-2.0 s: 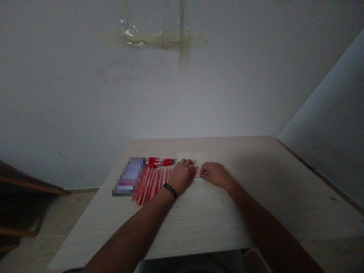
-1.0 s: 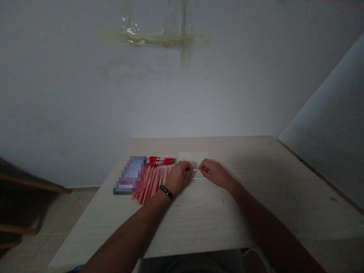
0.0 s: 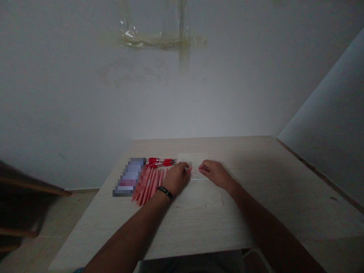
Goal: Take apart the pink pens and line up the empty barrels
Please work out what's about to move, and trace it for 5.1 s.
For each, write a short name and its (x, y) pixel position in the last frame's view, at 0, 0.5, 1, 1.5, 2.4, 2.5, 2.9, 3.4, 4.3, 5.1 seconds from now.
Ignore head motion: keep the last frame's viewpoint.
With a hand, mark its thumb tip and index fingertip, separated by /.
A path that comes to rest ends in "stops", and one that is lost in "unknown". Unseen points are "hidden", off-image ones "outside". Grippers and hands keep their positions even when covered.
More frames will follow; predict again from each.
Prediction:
white pen refill: (198, 180) (198, 180) (198, 180) (198, 180) (198, 180) (200, 175) (197, 164) (197, 166) stops
left hand: (191, 170)/(190, 169) (191, 173)/(195, 170) (192, 170)/(194, 168) (190, 175)/(192, 175) (193, 177)/(194, 178) (191, 175)/(193, 176) (186, 168)/(191, 168) (188, 169)/(192, 169) (187, 169)/(192, 169) (191, 172)/(192, 173)
right hand: (200, 171)/(200, 171) (202, 168)/(202, 168) (206, 167)/(204, 166) (211, 174)/(210, 174) (210, 170)/(210, 171) (211, 169)/(211, 170) (213, 164)/(209, 161) (212, 165)/(208, 161) (212, 166)/(207, 162) (208, 169)/(206, 166)

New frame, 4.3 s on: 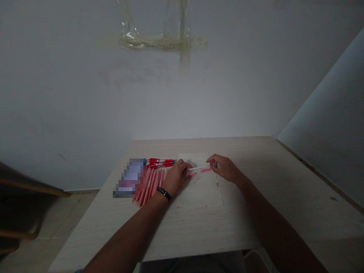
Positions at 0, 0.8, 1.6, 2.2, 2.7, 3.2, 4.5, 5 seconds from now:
pink pen tip section: (206, 170) (206, 170) (209, 163) (203, 170) stops
left hand: (188, 170)/(193, 170) (192, 172)/(193, 173) (187, 172)/(188, 172) (192, 174)/(193, 173) (197, 180)/(196, 163) (193, 180)/(195, 168) (190, 173)/(194, 172) (191, 173)/(195, 172)
right hand: (212, 166)/(208, 163) (208, 169)/(207, 167) (213, 163)/(212, 163) (204, 172)/(203, 171) (203, 172)/(201, 172) (207, 170)/(205, 169) (205, 170)/(203, 170) (203, 168)/(205, 171)

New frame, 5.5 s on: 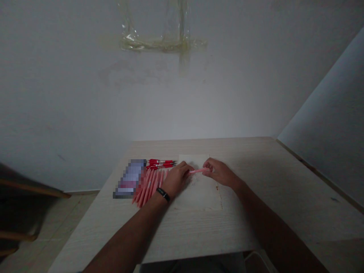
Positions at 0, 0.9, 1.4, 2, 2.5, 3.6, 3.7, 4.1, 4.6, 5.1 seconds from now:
pink pen barrel: (193, 172) (193, 173) (193, 172) (185, 166) (186, 168) (186, 166) (186, 166) (205, 164) (206, 169) (207, 169)
pink pen tip section: (205, 171) (203, 172) (204, 172) (199, 173) (199, 175) (200, 172) (199, 173) (194, 171) (199, 180) (201, 179)
left hand: (191, 173)/(195, 173) (192, 174)/(196, 174) (192, 174)/(195, 173) (191, 168)/(190, 169) (194, 171)/(192, 171) (193, 169)/(192, 169) (193, 170)/(193, 168) (195, 172)/(192, 172) (195, 187)/(197, 175) (195, 195)/(199, 176)
right hand: (204, 171)/(206, 171) (204, 170)/(207, 176) (203, 172)/(206, 176) (203, 177)/(199, 173) (203, 178)/(201, 176) (202, 179)/(200, 174) (201, 178)/(201, 175) (210, 161)/(209, 160) (204, 169)/(206, 174) (204, 169)/(208, 173)

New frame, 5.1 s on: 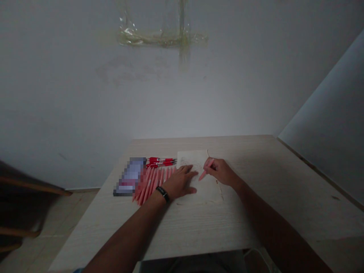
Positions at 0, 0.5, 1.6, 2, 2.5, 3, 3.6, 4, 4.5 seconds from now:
pink pen barrel: (207, 168) (214, 157) (186, 164) (186, 164) (187, 165) (207, 158) (214, 166) stops
pink pen tip section: (201, 177) (202, 160) (201, 167) (201, 167) (201, 170) (211, 174) (221, 177) (216, 178) (218, 180)
left hand: (195, 193)/(199, 174) (196, 192)/(199, 173) (188, 163)/(191, 163) (188, 163)/(191, 163) (189, 164)/(192, 165) (198, 183)/(198, 172) (195, 182)/(196, 176) stops
right hand: (205, 168)/(208, 172) (212, 157)/(215, 157) (206, 169)/(202, 167) (205, 169)/(202, 167) (204, 172)/(201, 170) (213, 166)/(215, 167) (221, 169)/(222, 172) (217, 169)/(220, 170) (215, 170)/(219, 172)

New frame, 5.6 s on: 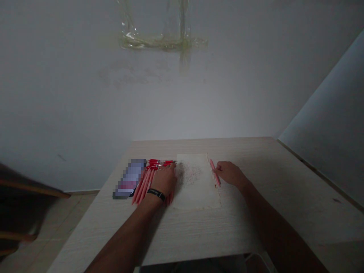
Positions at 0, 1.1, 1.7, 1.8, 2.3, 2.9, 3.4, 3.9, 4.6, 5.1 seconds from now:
pink pen barrel: (172, 185) (195, 174) (198, 172) (192, 167) (199, 166) (194, 175) (193, 175) (194, 174) (193, 176) (187, 173)
pink pen tip section: hidden hidden hidden (190, 180) (188, 169) (203, 174) (203, 174) (204, 173) (202, 176) (202, 176)
left hand: (174, 174)/(176, 168) (193, 177)/(198, 175) (194, 177)/(194, 176) (194, 172)/(193, 173) (190, 169)/(190, 169) (194, 177)/(195, 177) (195, 176)/(195, 175) (194, 176)/(195, 174) (193, 178)/(194, 176) (191, 174)/(192, 173)
right hand: (215, 169)/(219, 173) (201, 176)/(201, 177) (203, 170)/(202, 169) (202, 173)/(201, 170) (207, 167)/(207, 168) (201, 174)/(204, 179) (202, 173)/(204, 178) (201, 175)/(200, 173) (201, 177)/(200, 177) (204, 180)/(194, 175)

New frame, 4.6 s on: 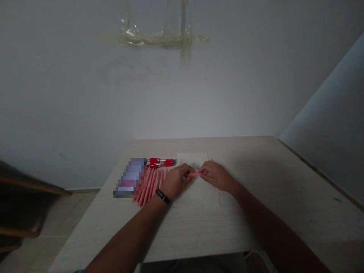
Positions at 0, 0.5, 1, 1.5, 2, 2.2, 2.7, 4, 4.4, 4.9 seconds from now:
pink pen barrel: (193, 174) (187, 172) (184, 167) (188, 172) (185, 174) (185, 174) hidden hidden hidden hidden
pink pen tip section: (202, 174) (202, 175) (209, 167) (208, 169) (208, 169) (208, 170) (204, 172) (208, 166) (203, 171) (203, 172)
white pen refill: hidden (194, 172) (201, 162) (199, 163) (197, 166) (197, 167) (197, 176) (197, 170) stops
left hand: (193, 177)/(194, 175) (192, 173)/(193, 172) (186, 171)/(188, 165) (191, 175)/(190, 172) (189, 175)/(189, 173) (188, 176)/(188, 173) (194, 177)/(196, 178) (191, 176)/(193, 176) stops
right hand: (201, 176)/(201, 176) (205, 178)/(195, 174) (211, 170)/(204, 165) (208, 172)/(203, 167) (208, 172)/(203, 169) (208, 172)/(202, 170) (205, 174)/(200, 173) (209, 168)/(205, 167) (206, 172)/(201, 171) (206, 173)/(202, 170)

